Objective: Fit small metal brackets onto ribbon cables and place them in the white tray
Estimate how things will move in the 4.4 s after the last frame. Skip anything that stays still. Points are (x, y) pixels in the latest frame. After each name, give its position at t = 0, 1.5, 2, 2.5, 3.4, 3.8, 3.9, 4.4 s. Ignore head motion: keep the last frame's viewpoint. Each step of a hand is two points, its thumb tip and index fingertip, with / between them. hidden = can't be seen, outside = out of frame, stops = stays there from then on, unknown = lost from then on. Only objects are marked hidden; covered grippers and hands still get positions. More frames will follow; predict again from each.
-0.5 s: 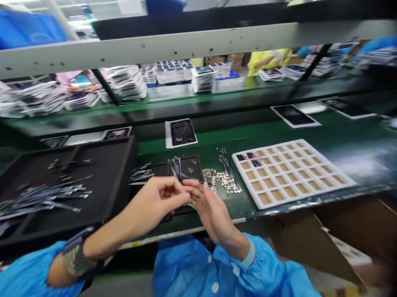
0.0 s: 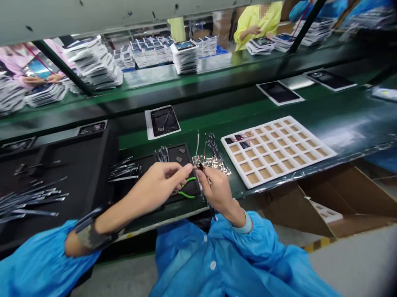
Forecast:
ribbon cable with small circuit board: (198, 158) (278, 92) (265, 107) (264, 100) stops
left hand: (194, 167)/(188, 184) (296, 86)/(293, 88) (281, 101)/(275, 100) (283, 72)/(285, 76) (151, 201)/(154, 199) (158, 188)/(155, 178) (161, 186)/(157, 174) (165, 182)/(168, 173)
right hand: (198, 171)/(192, 173) (305, 177)/(312, 168) (304, 177)/(311, 168) (299, 175)/(308, 166) (218, 161)/(218, 157) (212, 160)/(214, 156) (211, 160)/(214, 157) (215, 157)/(217, 156)

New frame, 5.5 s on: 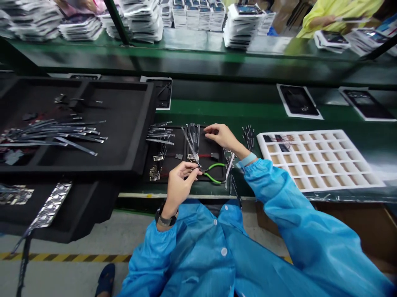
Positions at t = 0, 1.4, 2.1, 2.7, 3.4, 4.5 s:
ribbon cable with small circuit board: (195, 161) (199, 157) (203, 159) (205, 164) (207, 164) (199, 153)
small black plastic part: (205, 134) (213, 147) (206, 162) (206, 168) (207, 169) hidden
left hand: (200, 168)/(197, 168) (202, 162)/(199, 160) (203, 161)/(202, 162) (205, 166)/(204, 167) (208, 167)/(205, 168) (199, 151)/(198, 154)
right hand: (206, 136)/(203, 133) (212, 148)/(213, 149) (206, 164)/(207, 167) (207, 170)/(208, 172) (207, 171)/(209, 172) (222, 157)/(217, 152)

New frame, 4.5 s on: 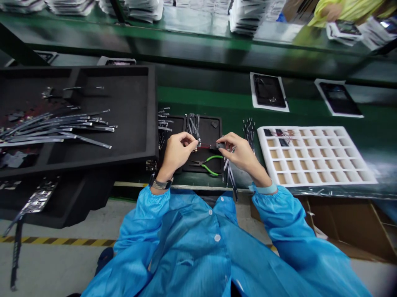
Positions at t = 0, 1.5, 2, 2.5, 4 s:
right hand: (221, 149)/(216, 144) (179, 142)/(175, 142) (177, 147)/(177, 143) (184, 143)/(184, 137) (144, 178)/(132, 142)

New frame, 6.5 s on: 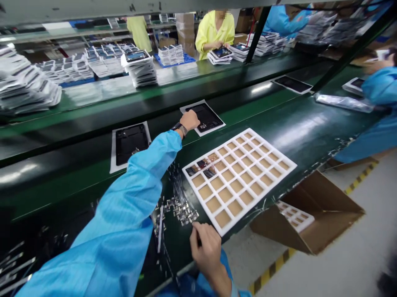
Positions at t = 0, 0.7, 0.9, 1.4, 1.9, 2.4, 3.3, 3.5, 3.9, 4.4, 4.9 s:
ribbon cable with small circuit board: (202, 125) (192, 124) stops
ribbon cable with small circuit board: hidden hidden hidden hidden hidden hidden hidden hidden hidden (162, 192) (124, 211)
small black plastic part: (129, 192) (129, 192) (129, 192) (129, 192) (124, 183) (119, 186) (147, 211) (164, 210) (161, 216) (169, 215) (127, 241)
left hand: (197, 125)/(197, 121) outside outside outside (75, 296)/(83, 296) (75, 286)/(83, 282) (166, 196)/(164, 188) (168, 196)/(166, 190) (164, 198)/(165, 192) (162, 191)/(160, 190) (120, 216)/(121, 212)
right hand: (198, 228)/(191, 226) (203, 173)/(199, 166) (198, 167)/(195, 164) (132, 186)/(128, 182) (123, 185)/(118, 182) (118, 187)/(116, 189) (145, 206)/(155, 197) (161, 214)/(166, 207) (160, 219)/(163, 214) (168, 217)/(172, 212) (131, 246)/(136, 240)

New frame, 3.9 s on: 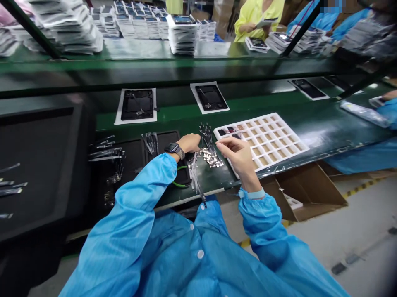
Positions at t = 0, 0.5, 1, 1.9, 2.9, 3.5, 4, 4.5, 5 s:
ribbon cable with small circuit board: hidden (200, 143) (190, 135) (176, 155) (173, 164) (172, 166) (173, 167) (174, 171) (171, 171)
small black plastic part: (218, 144) (220, 147) (195, 151) (175, 159) (172, 170) (172, 171) (172, 171) (173, 175) (170, 175)
left hand: (197, 150)/(198, 147) (200, 142)/(199, 140) (188, 137)/(187, 135) (174, 155)/(171, 155) (171, 166)/(169, 164) (171, 167)/(168, 166) (172, 167)/(169, 167) (172, 169)/(169, 169) (170, 169)/(166, 170)
right hand: (217, 145)/(216, 145) (220, 147)/(219, 148) (200, 152)/(198, 154) (179, 162)/(180, 164) (171, 171)/(176, 175) (172, 174)/(176, 177) (173, 173)/(176, 177) (173, 174)/(177, 175) (170, 176)/(175, 177)

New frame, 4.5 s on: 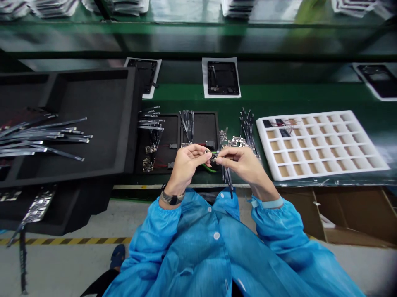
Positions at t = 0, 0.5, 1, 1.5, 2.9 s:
ribbon cable with small circuit board: (215, 157) (213, 156) (207, 155) (179, 144) (155, 144)
small black plastic part: (214, 161) (212, 160) (206, 160) hidden hidden
left hand: (215, 154)/(209, 153) (213, 155)/(206, 154) (207, 154)/(200, 154) (175, 148)/(171, 148) (148, 146)/(150, 147)
right hand: (214, 160)/(215, 162) (211, 161)/(214, 163) (205, 161)/(208, 162) (199, 154)/(192, 147) (173, 143)/(172, 142)

